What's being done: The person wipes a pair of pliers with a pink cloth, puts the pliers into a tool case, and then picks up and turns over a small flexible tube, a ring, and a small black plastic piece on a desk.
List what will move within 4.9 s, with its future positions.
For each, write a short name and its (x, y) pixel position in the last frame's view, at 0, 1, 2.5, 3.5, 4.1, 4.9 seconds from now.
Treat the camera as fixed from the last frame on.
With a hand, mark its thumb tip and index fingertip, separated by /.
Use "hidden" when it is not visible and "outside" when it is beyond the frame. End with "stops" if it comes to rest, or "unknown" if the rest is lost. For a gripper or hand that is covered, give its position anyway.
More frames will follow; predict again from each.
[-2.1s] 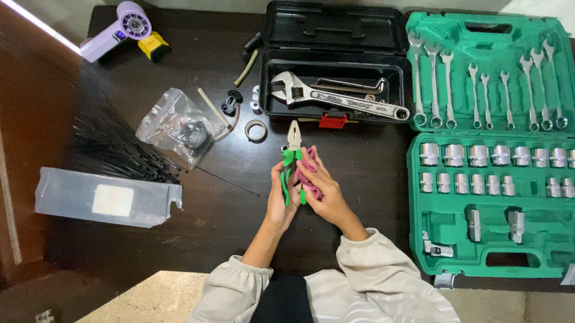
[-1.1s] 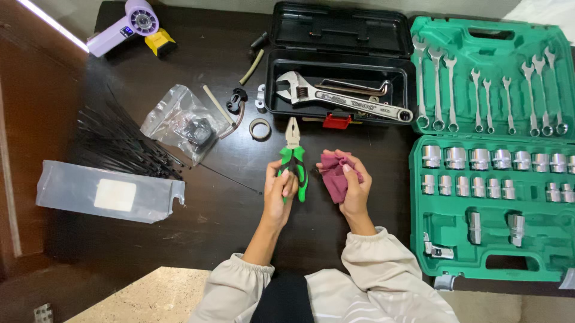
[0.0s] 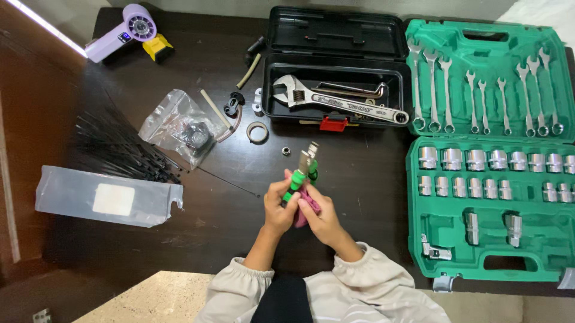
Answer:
green-handled pliers: (302, 174) (299, 163) (310, 187) (322, 184) (317, 178) (321, 184)
pink cloth: (306, 207) (359, 184) (318, 149) (339, 138) (342, 170) (348, 172)
left hand: (298, 193)/(290, 181) (290, 181)/(290, 171) (297, 185)/(306, 179) (309, 191)/(314, 189) (320, 196)/(313, 184) (321, 199)/(303, 177)
right hand: (301, 200)/(298, 175) (365, 172)/(356, 164) (314, 160)/(320, 127) (338, 145)/(346, 116) (330, 165)/(338, 144) (348, 164)/(343, 156)

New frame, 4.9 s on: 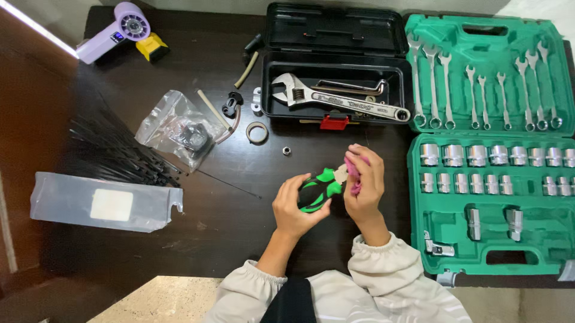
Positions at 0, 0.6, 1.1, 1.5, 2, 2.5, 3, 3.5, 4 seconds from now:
green-handled pliers: (326, 184) (341, 185) (346, 184) (343, 187) (305, 170) (282, 167) (276, 161) (300, 165) (309, 166)
pink cloth: (355, 172) (394, 155) (402, 150) (388, 148) (331, 169) (300, 170) (295, 172) (323, 168) (331, 168)
left hand: (327, 199)/(308, 177) (338, 203)/(320, 177) (340, 203)/(335, 182) (331, 198)/(346, 194) (293, 183)/(312, 187) (278, 183)/(289, 169) (280, 177)/(275, 160) (289, 180)/(304, 167) (297, 182)/(311, 170)
right hand: (355, 163)/(350, 155) (401, 141)/(401, 132) (410, 135)/(411, 125) (397, 129)/(397, 120) (336, 153)/(334, 149) (302, 166)/(299, 161) (300, 179)/(296, 168) (315, 163)/(315, 152) (330, 161)/(331, 156)

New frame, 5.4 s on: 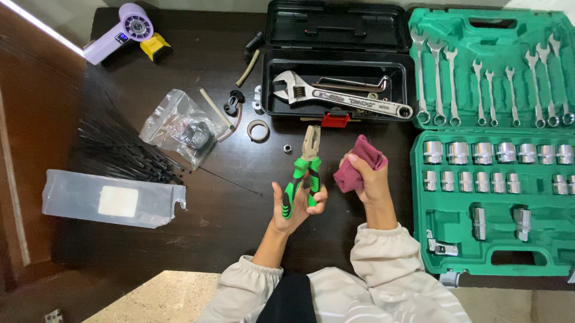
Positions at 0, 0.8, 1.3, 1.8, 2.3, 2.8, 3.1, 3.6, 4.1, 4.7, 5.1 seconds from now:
green-handled pliers: (305, 167) (301, 167) (295, 166) (311, 169) (308, 169) (309, 170) (311, 169) (312, 173) (319, 143) (362, 80) (358, 79)
pink cloth: (358, 163) (349, 154) (360, 154) stops
left hand: (270, 182)/(314, 172) (269, 191)/(314, 170) (281, 191)/(306, 167) (311, 190)/(318, 174) (311, 190)/(312, 169) (309, 187)/(310, 166) (310, 188)/(311, 170) (307, 191)/(312, 174) (326, 176)/(315, 147) (341, 88)/(367, 70) (342, 84)/(360, 73)
right hand: (351, 157)/(352, 155) (336, 170)/(340, 150) (307, 187)/(306, 165) (317, 181)/(323, 146) (317, 184)/(315, 151) (321, 182)/(317, 151) (324, 177)/(319, 153) (313, 183)/(310, 168) (319, 155)/(316, 146) (354, 91)/(360, 82) (348, 99)/(352, 81)

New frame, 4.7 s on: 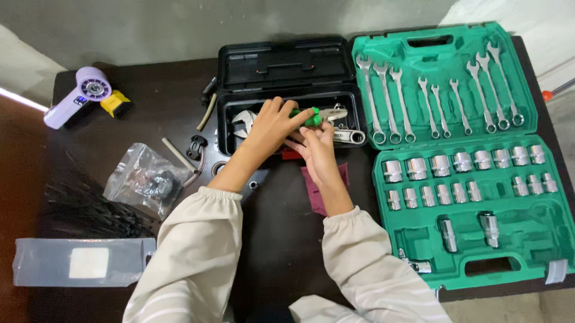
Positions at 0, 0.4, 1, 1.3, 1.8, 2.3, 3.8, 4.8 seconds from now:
green-handled pliers: (312, 117) (311, 115) (306, 118) (306, 114) (308, 119) (307, 121) (290, 117) (278, 116)
left hand: (292, 126)/(312, 109) (297, 120)/(311, 108) (299, 118)/(302, 111) (303, 120)/(301, 112) (296, 129)/(305, 118) (297, 130)/(304, 119) (248, 157)/(252, 149) (250, 150)/(253, 140)
right hand: (305, 128)/(312, 117) (302, 135)/(306, 117) (306, 134)/(310, 123) (306, 134)/(310, 119) (306, 131)/(311, 125) (307, 131)/(311, 126) (294, 102)/(297, 99) (284, 117)/(278, 104)

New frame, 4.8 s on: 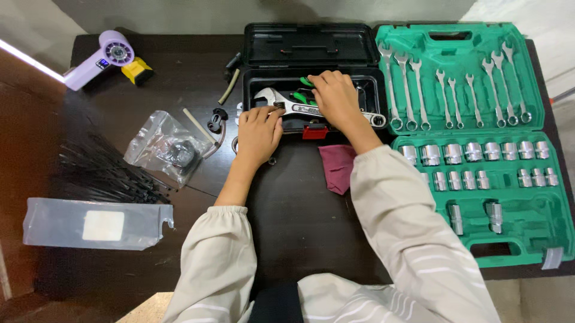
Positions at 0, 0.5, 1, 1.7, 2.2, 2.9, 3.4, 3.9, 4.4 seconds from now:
green-handled pliers: (307, 92) (323, 97) stops
pink cloth: (337, 167) (337, 167) (354, 168) (312, 163) (306, 163) stops
metal ring: (236, 144) (236, 144) (236, 144) (259, 154) (257, 156) stops
small metal nut: (272, 161) (272, 161) (272, 161) (272, 161) (283, 166) (290, 170) (289, 169) (283, 165) (288, 170)
small black plastic piece: hidden hidden hidden hidden hidden (295, 171) (305, 162) (301, 170) (291, 173)
left hand: (280, 120)/(284, 111) (268, 161)/(261, 143) (254, 168)/(247, 152) (279, 170)/(274, 156) (287, 172)/(281, 163) (291, 174)/(289, 161) (292, 175)/(289, 162) (275, 165)/(287, 157) (284, 172)/(292, 162)
right hand: (314, 92)/(310, 79) (307, 161)/(303, 156) (320, 164)/(325, 152) (316, 162)/(318, 155) (299, 175)/(302, 154) (292, 178)/(296, 165) (307, 165)/(303, 158) (300, 175)/(303, 164) (290, 178)/(290, 167)

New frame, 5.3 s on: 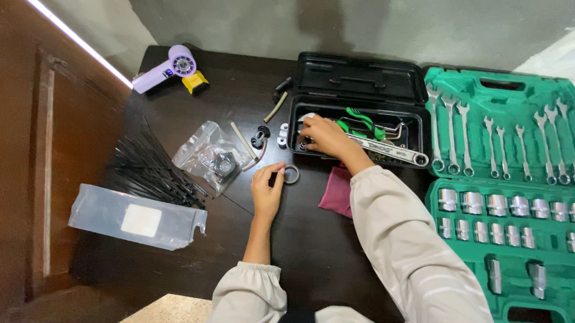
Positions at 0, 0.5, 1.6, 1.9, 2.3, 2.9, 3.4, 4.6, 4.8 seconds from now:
small whitish flexible tube: (243, 141) (243, 141) (324, 194) (344, 193) (333, 188) (340, 188) (335, 203) (335, 203) (333, 213)
small metal nut: (310, 159) (304, 142) stops
left hand: (282, 170)/(281, 165) (270, 165)/(269, 160) (331, 202)/(329, 185) (325, 199)/(326, 188) (308, 186)/(311, 181) (314, 188)/(318, 179) (309, 190)/(318, 187) (314, 192)/(321, 192) (316, 197)/(324, 197)
right hand: (309, 149)/(303, 139) (299, 125)/(296, 118) (334, 192)/(333, 188) (370, 190)/(366, 186) (365, 194)/(361, 189) (363, 190)/(362, 185) (364, 196)/(355, 189) (366, 194)/(354, 194) (361, 194)/(348, 197)

